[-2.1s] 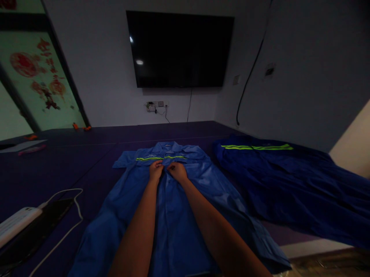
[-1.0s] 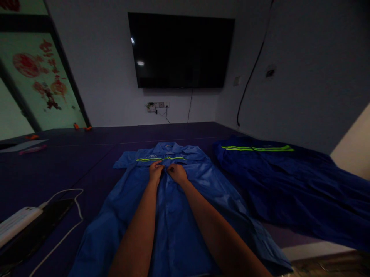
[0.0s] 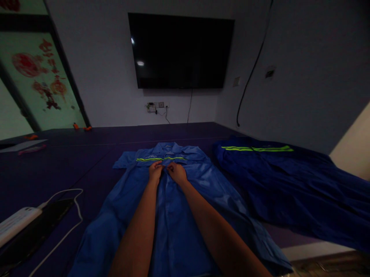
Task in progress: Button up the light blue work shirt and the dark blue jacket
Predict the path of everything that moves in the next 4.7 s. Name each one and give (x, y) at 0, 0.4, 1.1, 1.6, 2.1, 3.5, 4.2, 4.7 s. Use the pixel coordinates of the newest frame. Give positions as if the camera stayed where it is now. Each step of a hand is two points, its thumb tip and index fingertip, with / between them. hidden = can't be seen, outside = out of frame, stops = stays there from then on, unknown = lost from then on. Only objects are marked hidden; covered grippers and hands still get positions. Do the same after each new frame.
left hand: (165, 166)/(162, 161) (165, 165)/(162, 161) (166, 165)/(164, 161) (166, 166)/(163, 161) (166, 167)/(164, 161) (165, 168)/(165, 167) (166, 187)/(169, 187) (167, 190)/(168, 191)
right hand: (168, 170)/(167, 168) (168, 170)/(168, 170) (169, 169)/(167, 165) (169, 170)/(166, 166) (169, 171)/(167, 166) (174, 166)/(172, 166) (169, 183)/(173, 186) (169, 186)/(172, 188)

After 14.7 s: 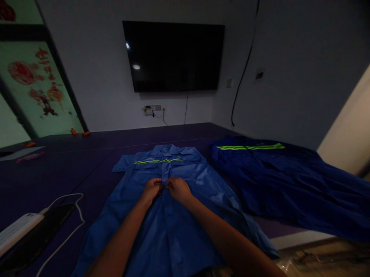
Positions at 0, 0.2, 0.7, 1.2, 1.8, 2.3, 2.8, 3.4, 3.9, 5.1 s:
left hand: (163, 186)/(163, 180) (163, 187)/(163, 181) (163, 186)/(163, 181) (163, 186)/(162, 180) (164, 185)/(163, 181) (164, 187)/(163, 180) (165, 188)/(164, 180) (165, 188)/(164, 180) (166, 188)/(165, 180) (160, 201)/(161, 200)
right hand: (169, 188)/(166, 187) (169, 188)/(166, 187) (169, 187)/(166, 185) (169, 187)/(166, 186) (170, 186)/(167, 184) (167, 184)/(167, 184) (167, 183)/(167, 185) (167, 184)/(167, 186) (167, 184)/(167, 186) (172, 213)/(172, 212)

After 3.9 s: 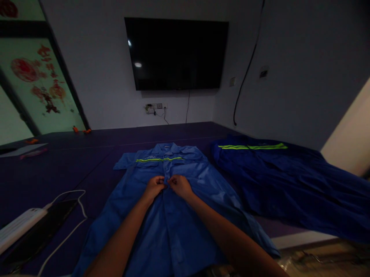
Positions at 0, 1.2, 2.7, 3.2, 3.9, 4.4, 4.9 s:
left hand: (167, 187)/(166, 179) (161, 199)/(163, 198) (168, 212)/(172, 211) (168, 211)/(172, 210) (167, 212)/(172, 210) (170, 210)/(171, 204) (166, 212)/(169, 203)
right hand: (168, 182)/(168, 184) (173, 211)/(173, 210) (176, 208)/(172, 210) (176, 209)/(173, 211) (175, 211)/(172, 212) (174, 212)/(172, 212) (174, 215)/(171, 214)

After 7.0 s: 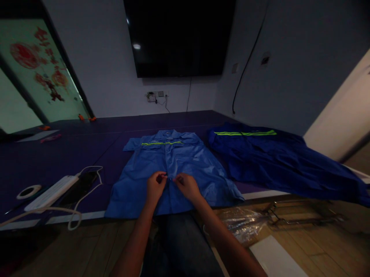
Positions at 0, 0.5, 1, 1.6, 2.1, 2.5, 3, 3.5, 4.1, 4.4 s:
left hand: (165, 180)/(166, 177) (170, 208)/(172, 203) (173, 203)/(174, 206) (173, 200)/(174, 202) (171, 201)/(174, 201) (173, 200)/(172, 196) (172, 199)/(172, 194) (173, 199)/(173, 194) (173, 201)/(173, 195) (174, 202)/(174, 195)
right hand: (174, 183)/(175, 184) (180, 204)/(179, 207) (183, 199)/(184, 205) (180, 199)/(178, 206) (178, 203)/(175, 205) (177, 203)/(175, 207) (177, 206)/(173, 208) (178, 204)/(172, 205) (178, 203)/(175, 206) (177, 202)/(177, 204)

